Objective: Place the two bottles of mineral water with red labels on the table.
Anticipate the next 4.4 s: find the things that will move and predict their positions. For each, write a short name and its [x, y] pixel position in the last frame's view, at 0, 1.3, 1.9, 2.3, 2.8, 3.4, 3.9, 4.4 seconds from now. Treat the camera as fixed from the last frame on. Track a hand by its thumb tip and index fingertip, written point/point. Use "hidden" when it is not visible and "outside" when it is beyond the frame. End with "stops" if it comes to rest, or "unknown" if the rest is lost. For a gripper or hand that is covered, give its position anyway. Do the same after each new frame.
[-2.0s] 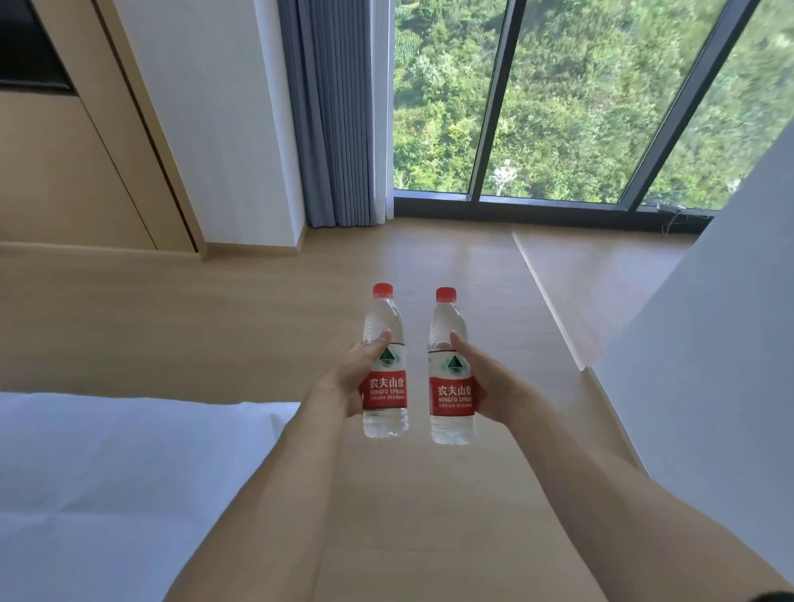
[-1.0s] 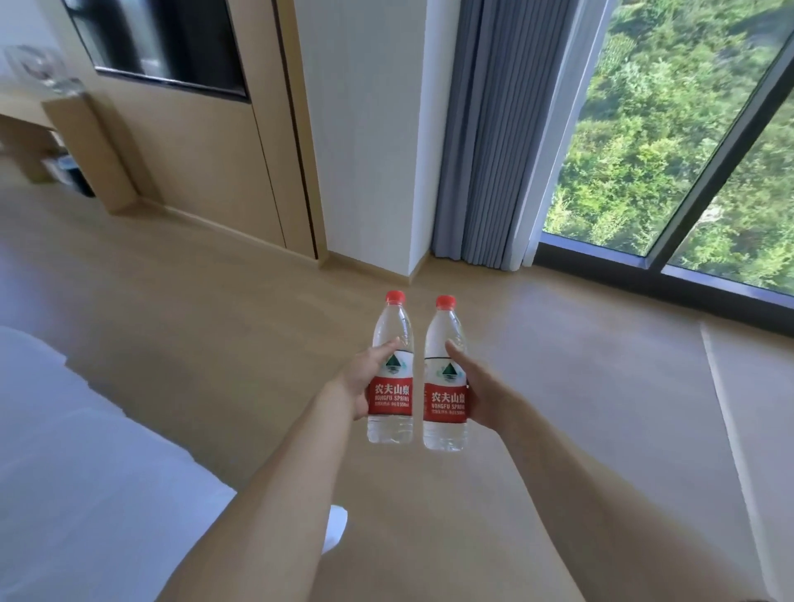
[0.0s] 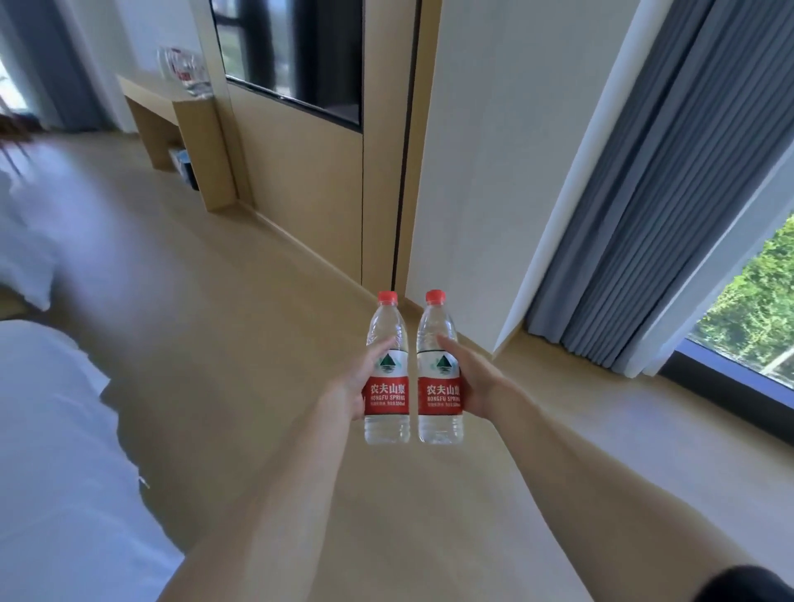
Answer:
red-label water bottle: [387, 371] [252, 220] [206, 170] [176, 156] [150, 131] [121, 118] [92, 104] [76, 92]
red-label water bottle: [439, 371] [282, 214] [236, 167] [205, 155] [172, 130] [145, 118] [115, 103] [96, 92]
left hand: [405, 340]/[413, 363] [254, 197]/[252, 214] [210, 151]/[209, 167] [178, 139]/[181, 154] [149, 115]/[154, 130] [121, 104]/[127, 118] [92, 90]/[97, 104] [75, 79]/[81, 92]
right hand: [432, 340]/[420, 356] [270, 194]/[265, 216] [224, 149]/[222, 167] [192, 139]/[193, 155] [159, 115]/[160, 132] [133, 104]/[137, 119] [103, 89]/[107, 104] [86, 79]/[87, 93]

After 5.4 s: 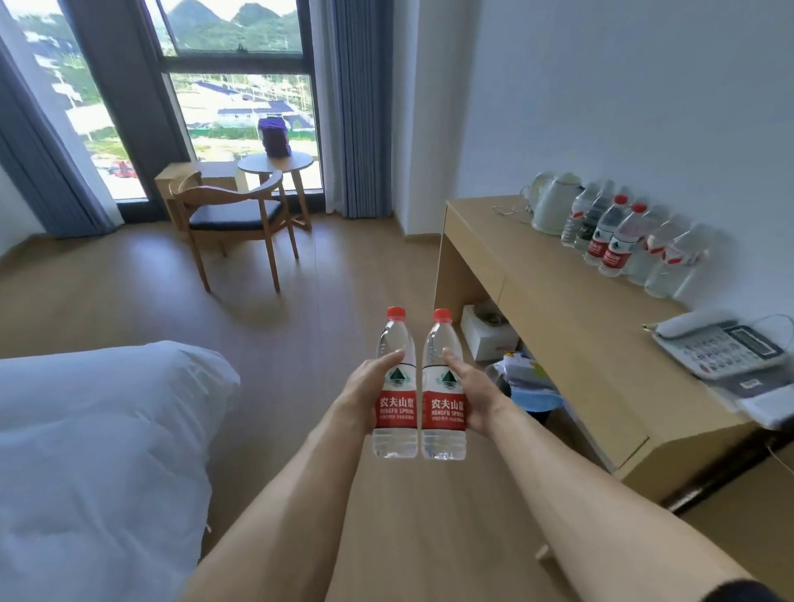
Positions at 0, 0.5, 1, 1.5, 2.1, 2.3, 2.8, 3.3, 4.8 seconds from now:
red-label water bottle: [396, 386] [411, 311] [442, 251] [525, 241] [590, 244] [594, 245] [607, 241] [610, 244] [633, 230]
red-label water bottle: [443, 387] [447, 309] [472, 244] [548, 230] [602, 223] [606, 225] [620, 220] [624, 227] [622, 220]
left hand: [409, 357]/[406, 369] [423, 288]/[420, 303] [452, 234]/[449, 249] [539, 231]/[538, 250] [605, 244]/[611, 252] [608, 247]/[616, 251] [606, 251]/[619, 245] [603, 256]/[620, 247] [656, 226]/[663, 223]
right hand: [438, 352]/[420, 374] [447, 289]/[434, 307] [471, 234]/[459, 251] [557, 233]/[541, 251] [622, 242]/[614, 258] [622, 246]/[624, 262] [616, 248]/[636, 258] [616, 258]/[640, 264] [622, 252]/[651, 253]

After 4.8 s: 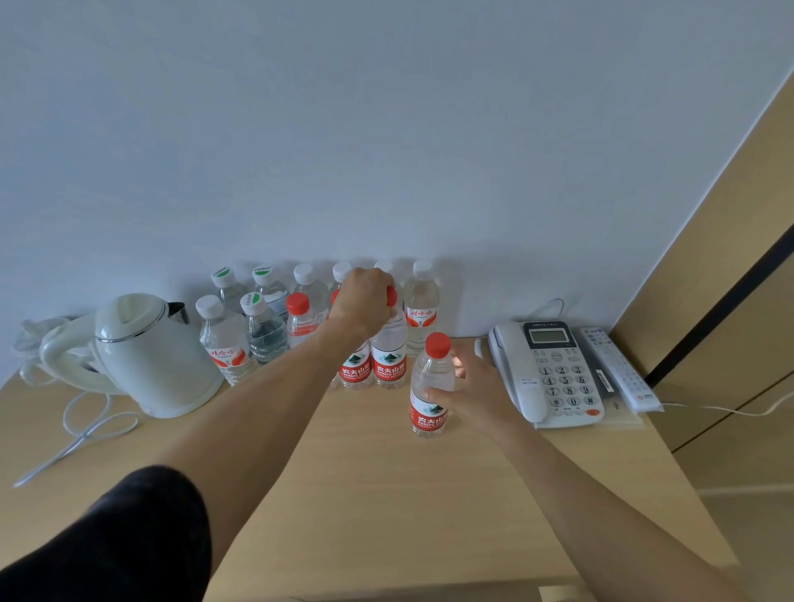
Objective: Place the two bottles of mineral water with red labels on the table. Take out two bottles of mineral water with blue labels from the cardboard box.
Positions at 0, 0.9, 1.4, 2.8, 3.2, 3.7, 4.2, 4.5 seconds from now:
red-label water bottle: [432, 387] [425, 339] [426, 335] [428, 350] [428, 350] hidden hidden hidden
left hand: [389, 307]/[388, 295] [388, 308]/[386, 294] [391, 306]/[388, 295] [511, 255]/[499, 253] [756, 379]/[731, 382] outside unknown
right hand: [420, 390]/[435, 350] [426, 341]/[448, 323] [424, 334]/[441, 318] [552, 316]/[564, 310] outside outside unknown

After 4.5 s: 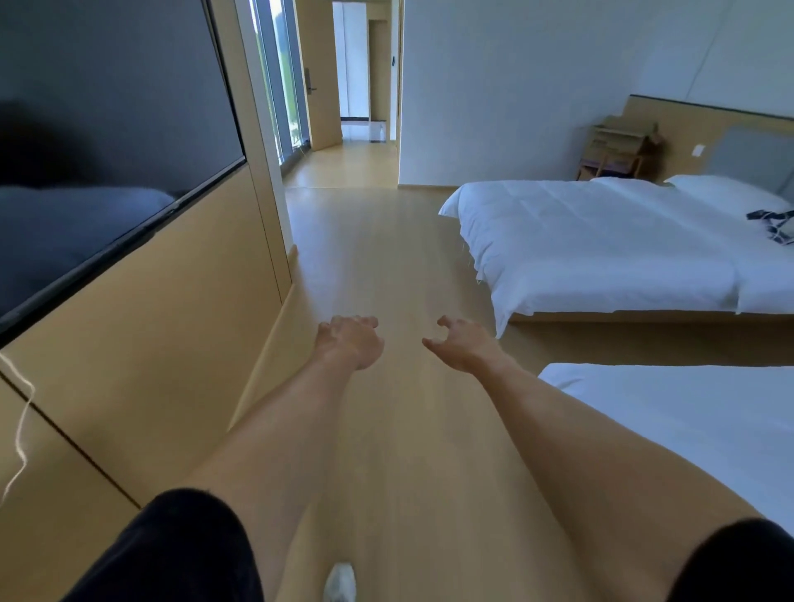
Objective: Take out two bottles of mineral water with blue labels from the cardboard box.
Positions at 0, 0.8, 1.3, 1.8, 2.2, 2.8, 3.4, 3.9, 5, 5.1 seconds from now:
left hand: [374, 335]/[371, 323] [366, 232]/[366, 229] [397, 208]/[393, 206] [407, 184]/[403, 182] [401, 172]/[399, 171] [399, 156]/[397, 155] [409, 138]/[406, 138] [411, 135]/[411, 135] [432, 117]/[433, 116] [436, 117]/[437, 117]
right hand: [426, 336]/[441, 320] [406, 244]/[419, 235] [424, 218]/[434, 213] [425, 190]/[432, 185] [420, 176]/[427, 172] [412, 158]/[419, 156] [419, 144]/[423, 143] [423, 137]/[427, 137] [442, 124]/[447, 124] [445, 123]/[449, 123]

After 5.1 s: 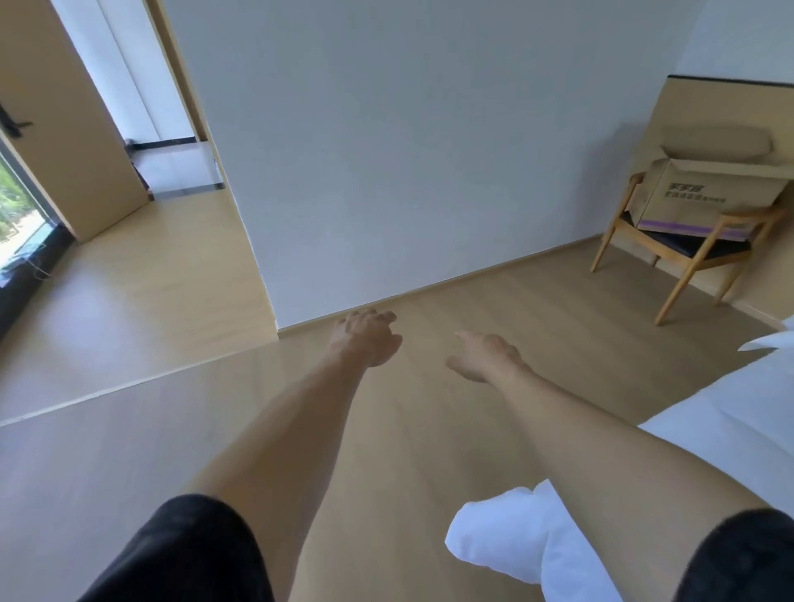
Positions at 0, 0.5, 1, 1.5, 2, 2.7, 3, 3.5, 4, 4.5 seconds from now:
left hand: [395, 332]/[391, 312] [473, 259]/[476, 250] [524, 220]/[531, 216] [594, 193]/[595, 193] [679, 192]/[679, 194] [776, 171]/[782, 171] [770, 163]/[771, 165] [754, 141]/[749, 140] [730, 138]/[722, 138] [710, 161]/[703, 162]
right hand: [452, 358]/[459, 336] [508, 278]/[523, 270] [550, 238]/[572, 236] [622, 213]/[640, 210] [705, 204]/[720, 205] outside [790, 163]/outside [781, 143]/[786, 140] [758, 143]/[762, 142] [733, 163]/[734, 162]

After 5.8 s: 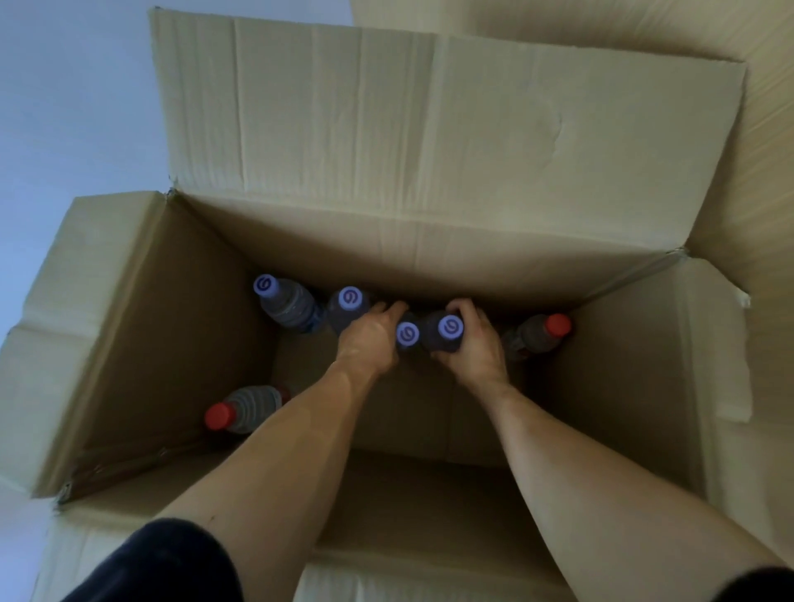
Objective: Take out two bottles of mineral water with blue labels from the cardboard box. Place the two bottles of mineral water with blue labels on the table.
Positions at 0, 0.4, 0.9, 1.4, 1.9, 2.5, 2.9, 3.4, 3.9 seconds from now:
blue-label water bottle: [404, 335] [409, 342] [380, 347] [385, 346] [243, 398] outside hidden hidden hidden
blue-label water bottle: [439, 333] [453, 343] [475, 360] [492, 344] [376, 369] outside hidden hidden hidden
left hand: [397, 350]/[402, 306] [417, 355]/[400, 326] [399, 344]/[397, 311] [427, 301]/[426, 302] [274, 360]/[255, 315] outside unknown
right hand: [434, 356]/[449, 311] [441, 364]/[456, 325] [475, 328]/[470, 309] [500, 258]/[445, 285] [313, 323]/[320, 288] unknown

